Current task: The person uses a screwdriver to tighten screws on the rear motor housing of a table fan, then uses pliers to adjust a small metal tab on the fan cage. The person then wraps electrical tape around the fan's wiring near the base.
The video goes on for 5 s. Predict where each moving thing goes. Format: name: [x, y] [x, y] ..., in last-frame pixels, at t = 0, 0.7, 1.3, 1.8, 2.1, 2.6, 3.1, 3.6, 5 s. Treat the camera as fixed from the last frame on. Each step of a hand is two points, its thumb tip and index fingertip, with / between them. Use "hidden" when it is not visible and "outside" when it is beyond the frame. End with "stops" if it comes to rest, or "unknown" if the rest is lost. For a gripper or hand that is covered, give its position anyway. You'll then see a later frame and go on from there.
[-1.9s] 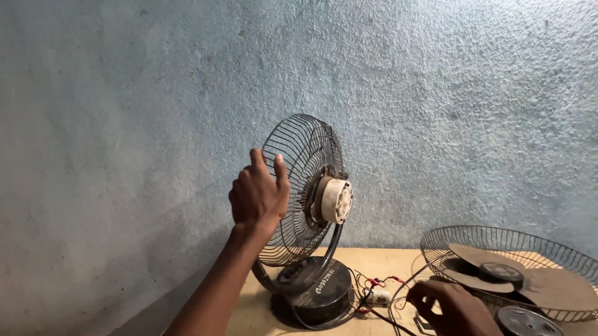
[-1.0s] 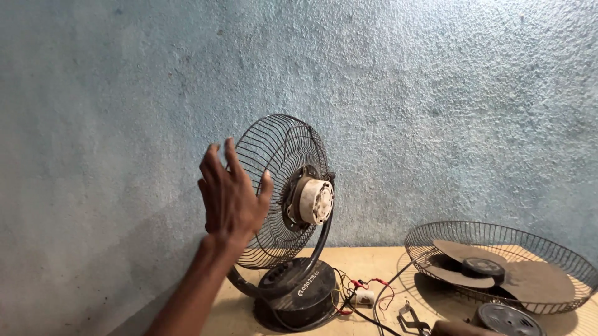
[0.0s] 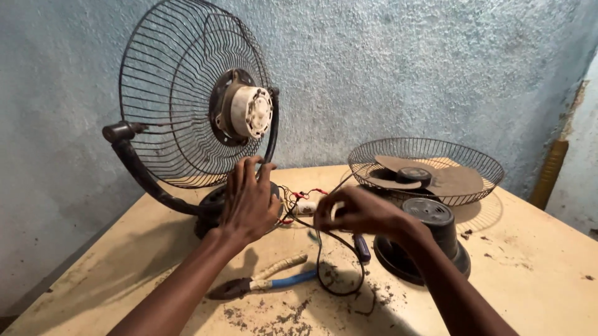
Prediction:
white cylindrical capacitor with wires: [306, 207] [304, 209] [298, 222] [299, 230] [298, 227] [279, 178] [291, 187] [290, 188] [285, 189]
small green ring clamp: [313, 235] [330, 174] [313, 197] [317, 191] [315, 186] [306, 172] [315, 183] [308, 177] [302, 186]
left hand: [272, 199]/[269, 167] [296, 197]/[307, 195] [295, 192]/[307, 187] [298, 226]/[286, 213] [299, 230]/[289, 215] [293, 186]/[290, 173] [294, 195]/[288, 180] [295, 197]/[289, 184] [295, 200]/[284, 178]
right hand: [320, 230]/[318, 228] [337, 171]/[343, 170] [323, 193]/[328, 190] [323, 188]/[330, 186] [323, 181]/[330, 179] [318, 169]/[326, 166] [326, 184]/[327, 178] [317, 189]/[315, 185] [317, 203]/[308, 188]

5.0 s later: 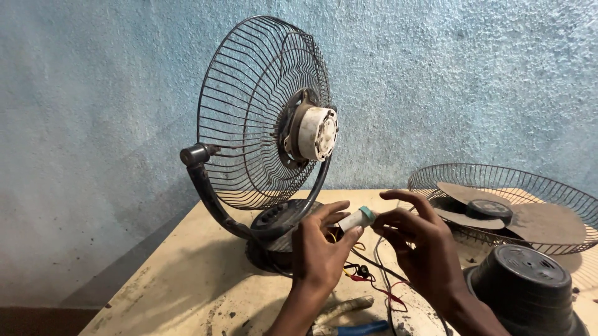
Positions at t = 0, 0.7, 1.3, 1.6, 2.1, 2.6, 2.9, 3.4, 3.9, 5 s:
white cylindrical capacitor with wires: [354, 220] [355, 229] [350, 232] [350, 234] [349, 233] [347, 230] [348, 230] [349, 227] [356, 224] [346, 229]
small green ring clamp: [367, 216] [366, 221] [361, 226] [362, 226] [361, 225] [358, 225] [359, 224] [354, 227] [360, 225] [346, 228]
left hand: [360, 231]/[346, 205] [359, 236]/[356, 211] [355, 239]/[354, 219] [354, 237]/[352, 221] [354, 238]/[351, 218] [351, 238]/[349, 218] [350, 239]/[349, 219] [351, 235]/[346, 220] [354, 235]/[347, 205] [354, 232]/[347, 216]
right hand: [384, 236]/[375, 219] [374, 241]/[373, 224] [369, 247]/[365, 231] [369, 244]/[368, 230] [368, 246]/[367, 231] [369, 248]/[364, 222] [369, 244]/[365, 218] [364, 248]/[360, 230] [367, 240]/[373, 236] [368, 239]/[376, 234]

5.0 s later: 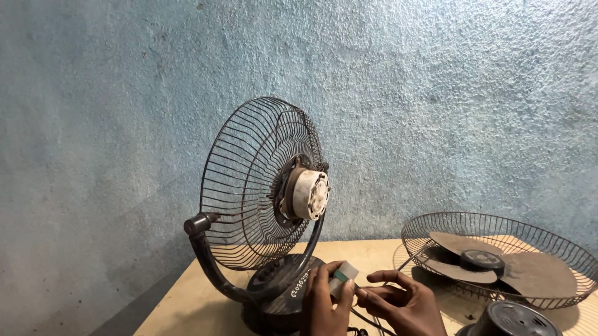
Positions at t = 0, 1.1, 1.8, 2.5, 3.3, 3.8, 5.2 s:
white cylindrical capacitor with wires: [342, 278] [343, 284] [341, 286] [341, 288] [343, 288] [341, 290] [359, 280]
small green ring clamp: [342, 277] [344, 294] [341, 293] [341, 296] [341, 295] [342, 296] [361, 279]
left hand: [350, 282]/[342, 265] [351, 291]/[345, 276] [354, 291]/[350, 275] [352, 293]/[349, 276] [356, 289]/[351, 276] [354, 295]/[350, 275] [351, 280]/[353, 268]
right hand: [364, 289]/[372, 282] [366, 291]/[381, 290] [366, 292]/[385, 290] [365, 292]/[381, 289] [370, 290]/[392, 290] [367, 291]/[389, 291] [383, 286]/[403, 291]

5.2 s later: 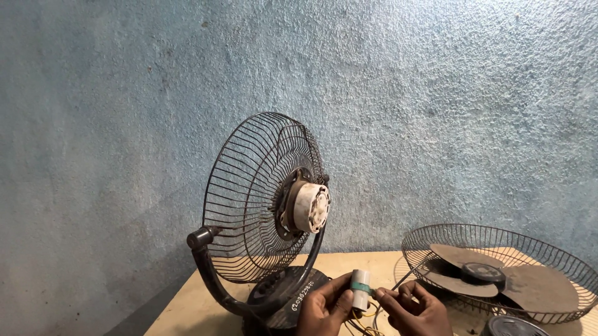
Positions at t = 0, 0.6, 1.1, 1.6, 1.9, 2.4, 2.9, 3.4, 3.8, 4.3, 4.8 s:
black table fan: [272, 224] [272, 224] [272, 224] [272, 224] [272, 224] [272, 224] [272, 224] [272, 224] [272, 224] [277, 225] [286, 225]
white cylindrical capacitor with wires: [360, 289] [359, 288] [354, 290] [353, 293] [349, 294] [358, 289] [359, 287] [357, 289] [351, 290] [347, 291] [343, 288]
small green ring clamp: [362, 287] [361, 286] [356, 289] [354, 292] [352, 294] [361, 288] [360, 286] [359, 288] [353, 289] [348, 291] [345, 288]
left hand: [351, 289]/[354, 277] [363, 300]/[352, 267] [355, 293]/[351, 269] [352, 296]/[354, 274] [348, 293]/[349, 271] [359, 299]/[353, 277] [355, 293]/[354, 281] [353, 294]/[351, 282] [252, 264]/[217, 250] [196, 211]/[212, 256] [165, 207]/[200, 227]
right hand: [383, 295]/[403, 300] [381, 294]/[402, 301] [378, 300]/[399, 304] [375, 300]/[394, 304] [373, 301]/[391, 306] [378, 303]/[404, 307] [377, 302]/[405, 307] [376, 303]/[402, 309] [370, 300]/[397, 306] [368, 299]/[392, 304] [365, 296]/[387, 300]

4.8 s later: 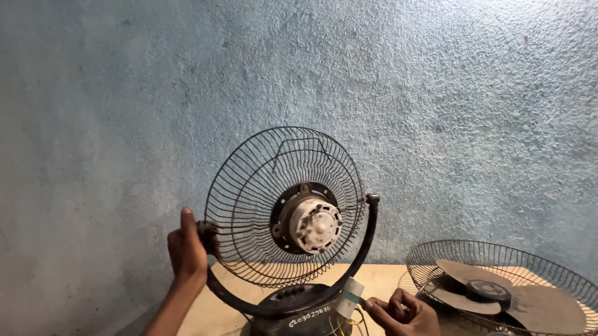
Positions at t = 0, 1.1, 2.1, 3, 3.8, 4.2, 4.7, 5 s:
white cylindrical capacitor with wires: [349, 298] [338, 248] [329, 269] [333, 283] [327, 239] [324, 232] [328, 219] [326, 214]
small green ring clamp: [351, 298] [339, 249] [330, 269] [333, 283] [329, 238] [329, 231] [329, 218] [328, 212]
left hand: [185, 211]/[215, 231] [182, 165]/[194, 161] [296, 239]/[297, 239] [293, 220]/[294, 225] [303, 234]/[305, 233] [315, 236]/[310, 229] [316, 232]/[311, 216] [319, 224]/[313, 208]
right hand: [371, 306]/[393, 312] [360, 235]/[373, 233] [347, 258]/[363, 250] [347, 265]/[359, 257] [347, 231]/[361, 229] [347, 228]/[364, 227] [347, 219]/[373, 225] [345, 216]/[372, 222]

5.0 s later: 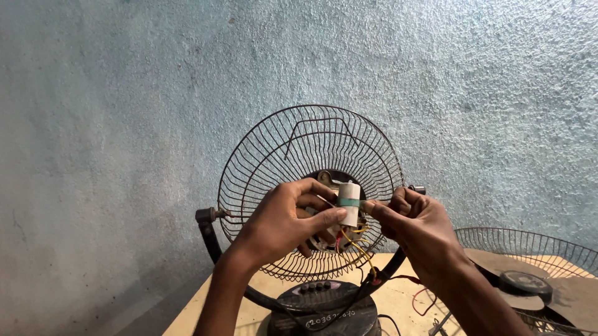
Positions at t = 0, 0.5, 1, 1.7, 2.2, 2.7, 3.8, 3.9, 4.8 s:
white cylindrical capacitor with wires: [349, 204] [354, 201] [341, 195] [335, 206] [338, 209] [348, 201] [369, 188] [367, 188] [327, 260]
small green ring clamp: [349, 203] [356, 199] [339, 194] [332, 207] [341, 203] [349, 199] [370, 183] [369, 185] hidden
left hand: [341, 215]/[334, 198] [334, 188]/[346, 205] [354, 202]/[346, 203] [351, 210]/[339, 191] [352, 203]/[341, 183] [326, 195]/[332, 196] [320, 195]/[325, 206] [317, 192]/[324, 202] [328, 260]/[321, 244]
right hand: [369, 207]/[400, 214] [379, 206]/[404, 213] [366, 204]/[395, 216] [361, 212]/[389, 220] [364, 212]/[392, 220] [373, 205]/[405, 214] [390, 199]/[397, 200] [389, 198]/[395, 200] [346, 249]/[352, 241]

